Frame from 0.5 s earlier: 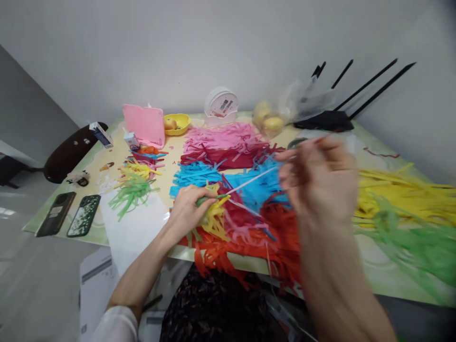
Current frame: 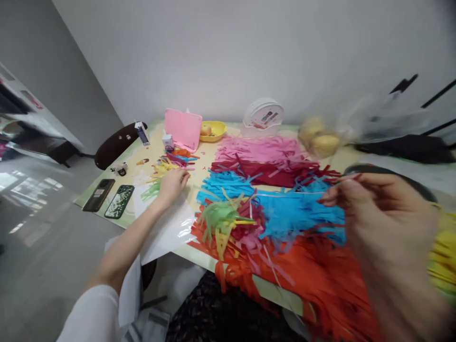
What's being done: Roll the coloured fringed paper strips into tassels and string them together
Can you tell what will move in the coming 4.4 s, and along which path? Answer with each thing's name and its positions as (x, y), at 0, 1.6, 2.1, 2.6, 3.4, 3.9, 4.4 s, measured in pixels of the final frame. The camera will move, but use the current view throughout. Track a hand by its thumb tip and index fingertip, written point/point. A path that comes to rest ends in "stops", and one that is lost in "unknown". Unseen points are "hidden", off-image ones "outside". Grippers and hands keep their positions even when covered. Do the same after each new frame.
thin white string: (292, 194) (260, 189) (261, 191) (257, 174) (281, 183) (313, 189) (269, 196)
multicoloured paper tassel bunch: (164, 171) (169, 158) (173, 163) (230, 196) (253, 207) (261, 223) (244, 216)
left hand: (191, 178)/(193, 180) (193, 159)/(192, 153) (190, 151)/(188, 150) (256, 183)/(245, 173) (274, 185)/(268, 180) (272, 200)/(275, 202) (259, 190)/(251, 182)
right hand: (337, 182)/(345, 183) (271, 186)/(271, 192) (274, 185)/(273, 191) (262, 169)/(258, 166) (286, 191)/(279, 195) (339, 177)/(344, 184) (278, 199)/(273, 202)

